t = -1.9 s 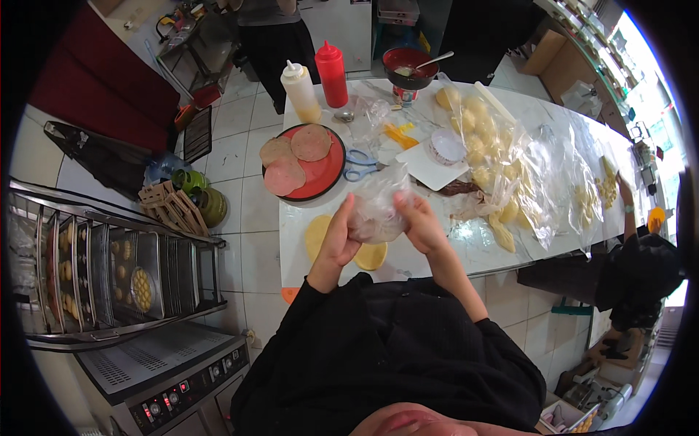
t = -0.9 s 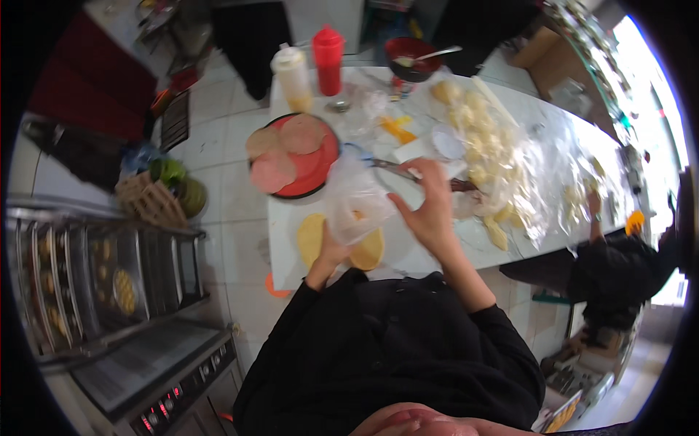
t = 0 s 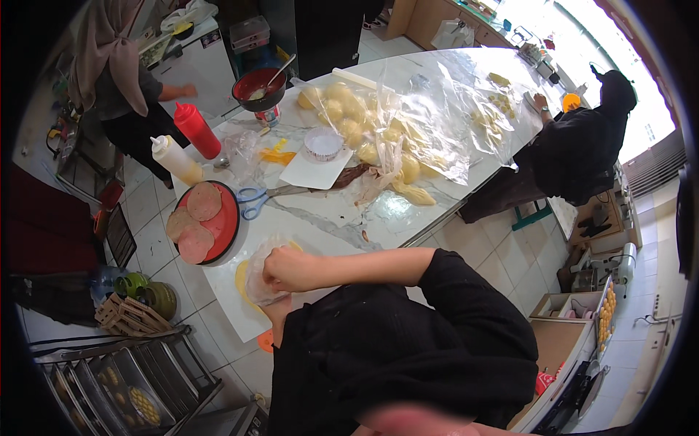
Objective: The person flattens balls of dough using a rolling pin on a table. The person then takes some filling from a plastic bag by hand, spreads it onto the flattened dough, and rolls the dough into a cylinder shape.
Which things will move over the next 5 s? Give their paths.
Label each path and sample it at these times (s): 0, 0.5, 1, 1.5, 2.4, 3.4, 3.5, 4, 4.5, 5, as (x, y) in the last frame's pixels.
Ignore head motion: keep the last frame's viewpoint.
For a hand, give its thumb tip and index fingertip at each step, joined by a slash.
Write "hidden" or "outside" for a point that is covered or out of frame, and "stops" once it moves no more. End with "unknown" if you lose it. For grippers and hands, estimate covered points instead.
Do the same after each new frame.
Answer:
clear plastic bag of filling: (262, 275) (265, 293) (272, 302) (267, 288) (238, 304) (234, 301) (234, 300) (254, 277) (262, 280) (237, 301)
left hand: (277, 278)/(264, 268) (290, 298)/(268, 284) (296, 300)/(268, 284) (292, 287)/(266, 273) (259, 303)/(236, 301) (253, 301)/(233, 298) (254, 300)/(233, 297) (279, 282)/(254, 267) (289, 276)/(262, 262) (253, 292)/(221, 291)
right hand: (279, 284)/(275, 280) (284, 308)/(273, 307) (282, 307)/(273, 304) (271, 289)/(263, 288) (293, 250)/(284, 253) (307, 290)/(286, 268) (312, 293)/(290, 273) (267, 276)/(262, 276) (271, 279)/(272, 277) (303, 269)/(298, 269)

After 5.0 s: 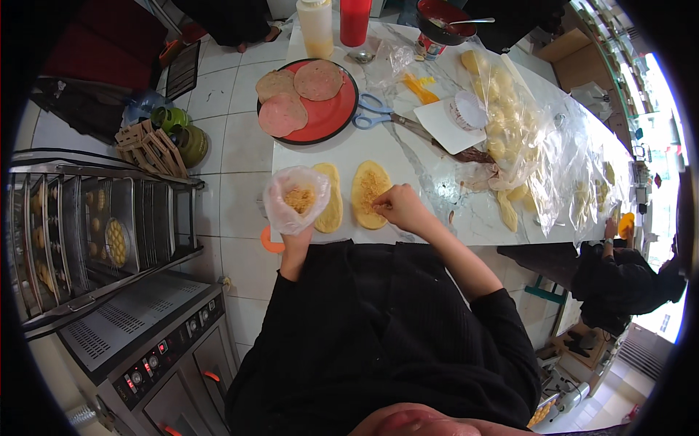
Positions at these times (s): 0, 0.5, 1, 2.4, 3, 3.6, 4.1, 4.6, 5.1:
clear plastic bag of filling: (297, 198) (278, 203) (279, 202) (287, 222) (321, 222) (297, 242) (295, 237) (271, 244) (258, 244)
left hand: (319, 199)/(288, 179) (302, 206)/(271, 190) (300, 205)/(273, 190) (309, 221)/(277, 206) (348, 223)/(334, 200) (315, 244)/(299, 224) (317, 231)/(299, 211) (288, 233)/(262, 221) (272, 233)/(246, 226)
right hand: (380, 207)/(374, 203) (379, 205)/(367, 196) (370, 219)/(367, 187) (386, 221)/(377, 195) (339, 228)/(337, 225) (315, 250)/(313, 248) (301, 236)/(292, 229) (330, 205)/(322, 202) (333, 215)/(318, 204)

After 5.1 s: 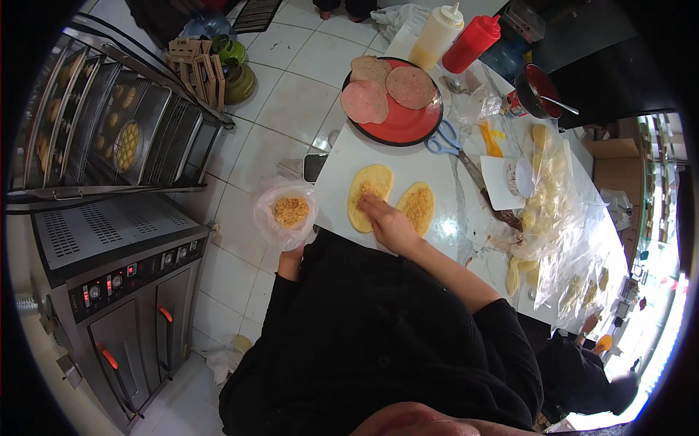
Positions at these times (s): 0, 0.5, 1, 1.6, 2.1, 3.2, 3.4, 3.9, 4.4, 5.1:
clear plastic bag of filling: (286, 213) (287, 210) (288, 209) (291, 210) (324, 199) hidden hidden hidden hidden hidden
left hand: (304, 208)/(281, 190) (308, 212)/(286, 194) (310, 212)/(289, 193) (313, 213)/(292, 191) (347, 214)/(340, 189) unknown
right hand: (370, 216)/(361, 200) (365, 220)/(364, 190) (371, 228)/(367, 196) (375, 227)/(362, 209) (341, 218)/(340, 212) (373, 207)/(366, 203) (370, 216)/(364, 213) (420, 208)/(414, 201) (415, 223)/(409, 217) (401, 217)/(395, 206)

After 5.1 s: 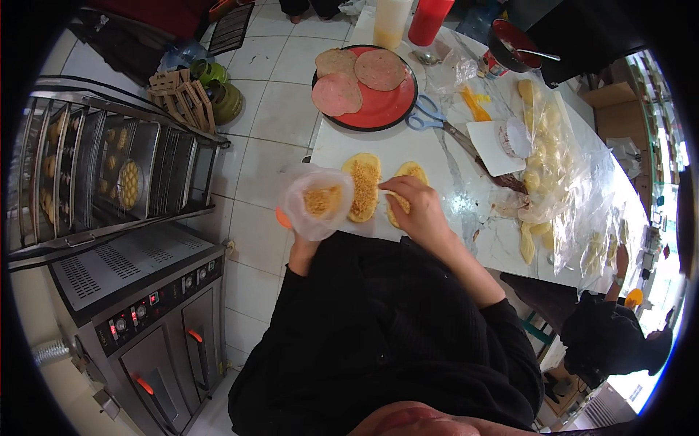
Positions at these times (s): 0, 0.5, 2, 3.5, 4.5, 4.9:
clear plastic bag of filling: hidden (309, 204) (294, 205) (301, 203) (400, 191) (405, 194)
right hand: (391, 201)/(383, 191) (332, 221)/(324, 212) (368, 186)/(360, 180) (368, 204)/(357, 199) (399, 199)/(397, 191) (397, 199)/(391, 189)

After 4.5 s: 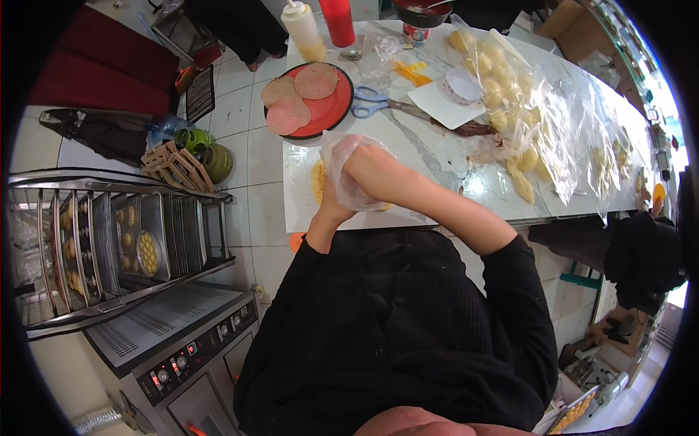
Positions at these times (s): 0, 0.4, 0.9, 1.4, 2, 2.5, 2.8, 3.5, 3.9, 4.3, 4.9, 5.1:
clear plastic bag of filling: (352, 172) (362, 174) (307, 186) (315, 175) (384, 142) (434, 136) (480, 104) (526, 105) hidden hidden hidden hidden
left hand: (385, 194)/(357, 142) (390, 202)/(370, 149) (339, 197)/(287, 152) (345, 190)/(297, 142) (383, 174)/(384, 159) (424, 160)/(419, 161) (439, 147)/(439, 129) (326, 158)/(321, 142) (348, 159)/(355, 145) (356, 177)/(366, 162) (370, 239)/(382, 217) (369, 241)/(380, 219)
right hand: (359, 181)/(355, 175) (362, 184)/(353, 176) (385, 181)/(378, 177) (376, 182)/(379, 178) (407, 149)/(410, 123) (448, 144)/(445, 130) (517, 91)/(519, 72) (550, 92)/(549, 72) (462, 123)/(453, 118) (399, 171)/(389, 154) (405, 232)/(392, 214) (406, 234)/(393, 216)

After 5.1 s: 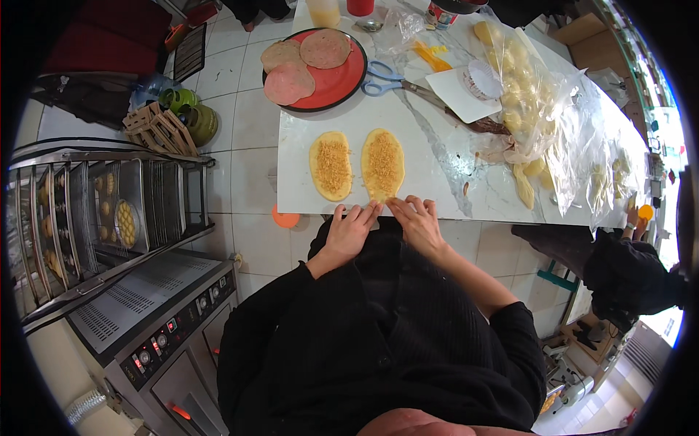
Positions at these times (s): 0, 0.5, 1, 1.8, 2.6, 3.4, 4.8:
flattened oval dough: (382, 165) (383, 164) (383, 164) (380, 167) (381, 172) (385, 177) (385, 193)
left hand: (365, 226)/(378, 204) (323, 222)/(333, 200) (319, 229)/(332, 204) (362, 141)/(369, 129) (371, 161)/(372, 152) (368, 182)/(380, 172) (370, 199)/(376, 192)
right hand: (404, 223)/(392, 203) (382, 218)/(366, 198) (358, 219)/(343, 201) (394, 140)/(390, 132) (397, 160)/(392, 145) (404, 181)/(401, 173) (401, 204)/(396, 197)

